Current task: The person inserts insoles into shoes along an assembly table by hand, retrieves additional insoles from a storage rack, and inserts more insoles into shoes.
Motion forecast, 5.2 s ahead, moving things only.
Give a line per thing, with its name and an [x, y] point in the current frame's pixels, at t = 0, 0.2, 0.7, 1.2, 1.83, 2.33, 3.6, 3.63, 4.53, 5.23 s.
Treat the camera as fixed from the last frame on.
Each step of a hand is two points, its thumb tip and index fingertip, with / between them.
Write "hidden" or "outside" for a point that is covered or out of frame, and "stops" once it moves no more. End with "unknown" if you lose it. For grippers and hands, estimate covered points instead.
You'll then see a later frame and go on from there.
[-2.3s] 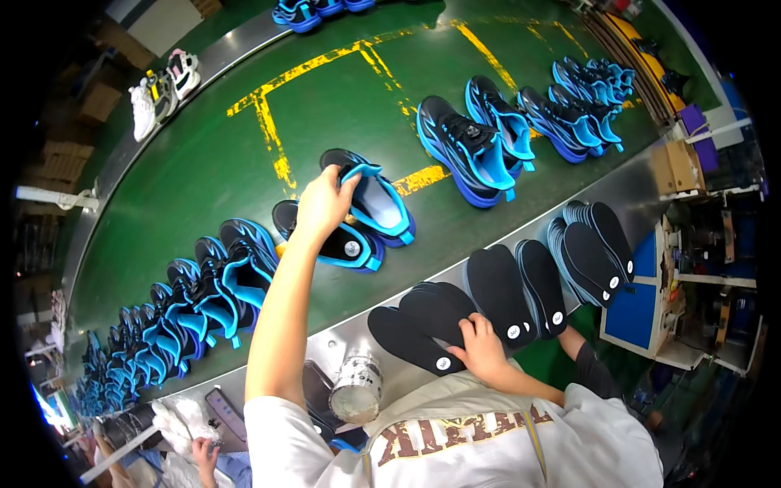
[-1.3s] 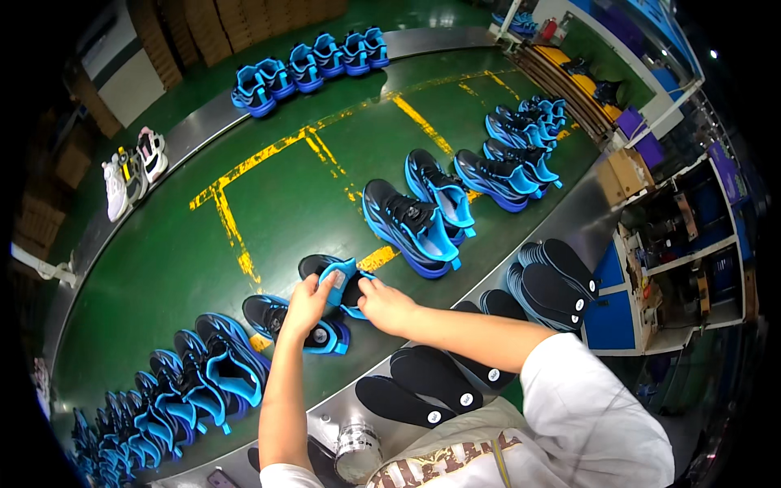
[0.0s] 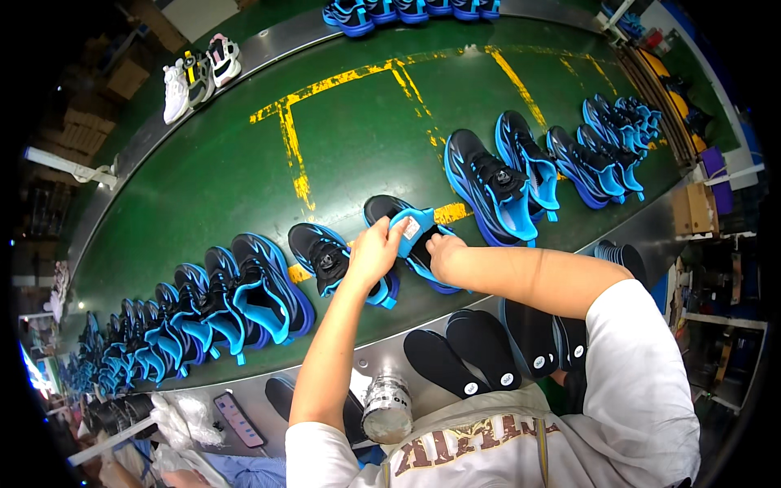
black and blue sneaker: [409, 238] [414, 242] [417, 241] [428, 249] stops
black insole with blue underside: [423, 246] [425, 247] [440, 248] [479, 266] stops
left hand: [405, 224]/[386, 238] [407, 220]/[388, 222] [409, 239]/[398, 233] [375, 259]/[383, 270] [400, 405]/[396, 401] [428, 393]/[414, 386] [639, 414]/[638, 407] [647, 416]/[646, 410] unknown
right hand: [439, 267]/[437, 258] [431, 261]/[423, 251] [453, 283]/[454, 268] [552, 144]/[553, 142] [602, 192]/[611, 178] [626, 280]/[630, 269] [613, 448]/[600, 449] [616, 454]/[605, 455] unknown

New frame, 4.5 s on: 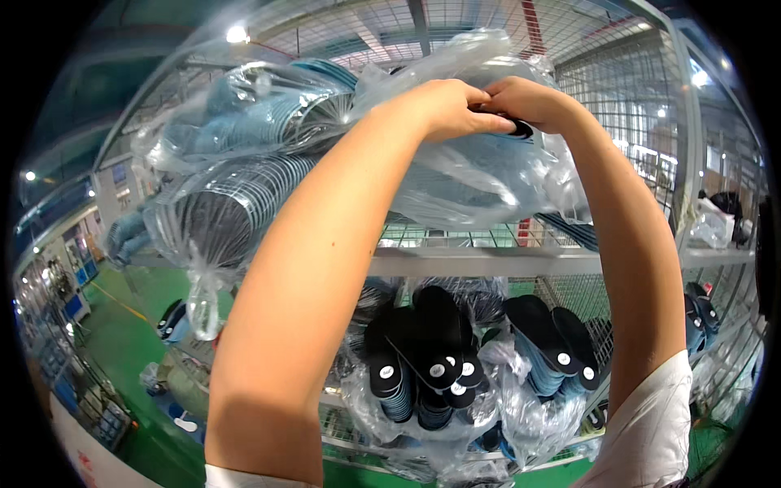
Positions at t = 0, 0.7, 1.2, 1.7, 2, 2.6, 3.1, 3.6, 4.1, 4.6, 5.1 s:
black insole with blue underside: hidden [503, 103] [504, 61] hidden hidden hidden hidden hidden hidden hidden hidden
black insole with blue underside: [515, 127] [525, 109] [570, 73] hidden hidden hidden hidden hidden hidden hidden hidden
left hand: [509, 126]/[489, 104] [502, 116]/[488, 111] [479, 75]/[485, 68] unknown
right hand: [490, 108]/[485, 110] [499, 105]/[499, 97] [667, 98]/[673, 89] unknown

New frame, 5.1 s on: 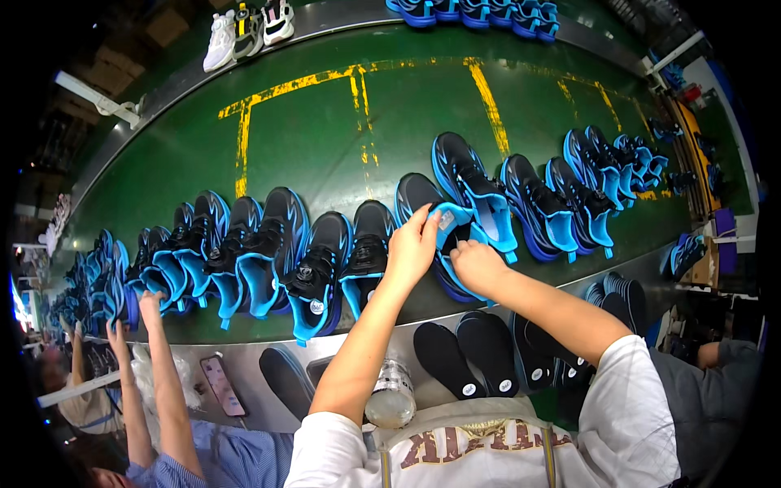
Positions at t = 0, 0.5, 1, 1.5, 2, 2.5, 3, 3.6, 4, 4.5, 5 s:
black and blue sneaker: [473, 192] [473, 192] [473, 192] [473, 192] [473, 192] [471, 196] [483, 211] [481, 213] stops
black insole with blue underside: [455, 242] [454, 244] [460, 252] stops
black insole with blue underside: [548, 338] [548, 338] [548, 338] [548, 338] [566, 325] [602, 257] [500, 217] [502, 219] [489, 225] [512, 228] [527, 231]
left hand: [437, 216]/[430, 208] [435, 217]/[421, 203] [448, 236]/[436, 211] [429, 222]/[418, 208] [423, 202]/[416, 202] [485, 199]/[497, 163] [492, 182]/[488, 185] [495, 185]/[492, 193] [489, 188]/[484, 190] [495, 209]/[490, 186] [482, 208]/[484, 193]
right hand: [459, 265]/[460, 262] [461, 270]/[459, 265] [463, 296]/[472, 287] [522, 325]/[527, 302] [575, 350]/[584, 333] [600, 261]/[598, 260] [508, 238]/[509, 233] [505, 239]/[505, 236] [504, 250]/[498, 242] [513, 266]/[516, 258] [518, 278]/[520, 268]

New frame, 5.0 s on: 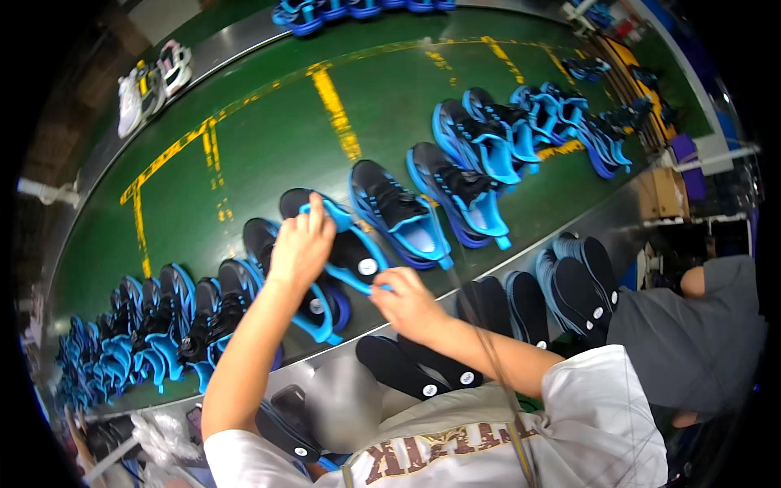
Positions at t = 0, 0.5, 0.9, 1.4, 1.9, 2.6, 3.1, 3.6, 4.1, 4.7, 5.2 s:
black and blue sneaker: [336, 238] [330, 240] [353, 246] [333, 239] stops
black and blue sneaker: [398, 213] [398, 213] [398, 213] [400, 214] [399, 215] [409, 220] [407, 215] [406, 217] [413, 218] [409, 225] [420, 224]
black insole with blue underside: [398, 367] [398, 367] [398, 367] [398, 367] [400, 347] [468, 238] [419, 217] [420, 224] [425, 222] [431, 241] [452, 236]
left hand: [322, 237]/[322, 219] [306, 226]/[299, 216] [335, 207]/[327, 210] [414, 214]/[398, 185] [397, 175]/[383, 189] [411, 189]/[394, 207] [405, 185]/[398, 202] [411, 189]/[403, 202] [408, 194]/[403, 213] [417, 212]/[407, 197] [425, 241]/[424, 227]
right hand: [382, 302]/[378, 292] [576, 304]/[582, 285] [591, 313]/[599, 299] [578, 304]/[581, 288] [424, 385]/[427, 363] [497, 278]/[495, 252] [431, 240]/[431, 233] [432, 243]/[430, 241] [440, 240]/[435, 234] [439, 272]/[455, 263] [473, 286]/[472, 275]

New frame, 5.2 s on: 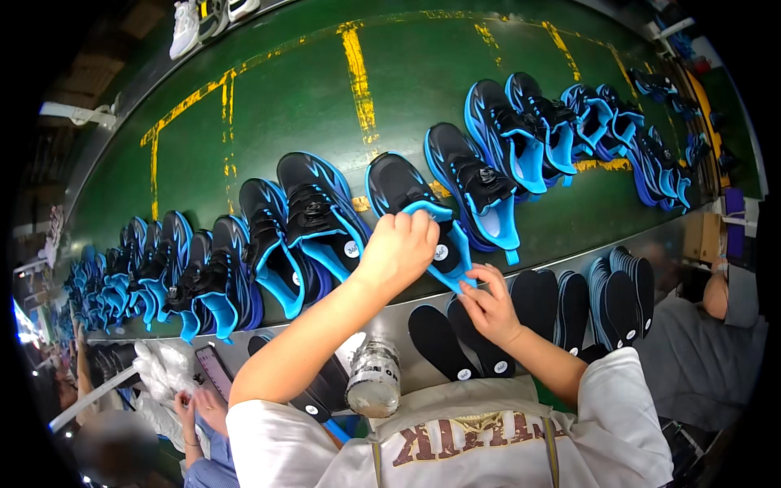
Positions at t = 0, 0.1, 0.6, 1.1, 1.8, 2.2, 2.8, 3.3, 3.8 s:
black and blue sneaker: [471, 187] [471, 187] [471, 187] [464, 194] [469, 195] [457, 191] [460, 194] [457, 196] [464, 197]
black insole with blue underside: [477, 340] [477, 340] [488, 322] [560, 264] [494, 206] [478, 206] [480, 204] [480, 204] [511, 220]
left hand: [417, 238]/[419, 222] [396, 223]/[396, 208] [405, 162]/[389, 189] [477, 162]/[443, 161] [478, 168]/[451, 181] [474, 171]/[450, 185] [477, 177]/[456, 187] [471, 166]/[454, 187] [479, 182]/[458, 174]
right hand: [461, 296]/[461, 285] [447, 288]/[447, 272] [485, 359]/[503, 329] [551, 259]/[549, 259] [499, 238]/[500, 232] [482, 227]/[482, 223] [493, 233]/[491, 225] [489, 234]/[486, 223] [505, 217]/[502, 204]

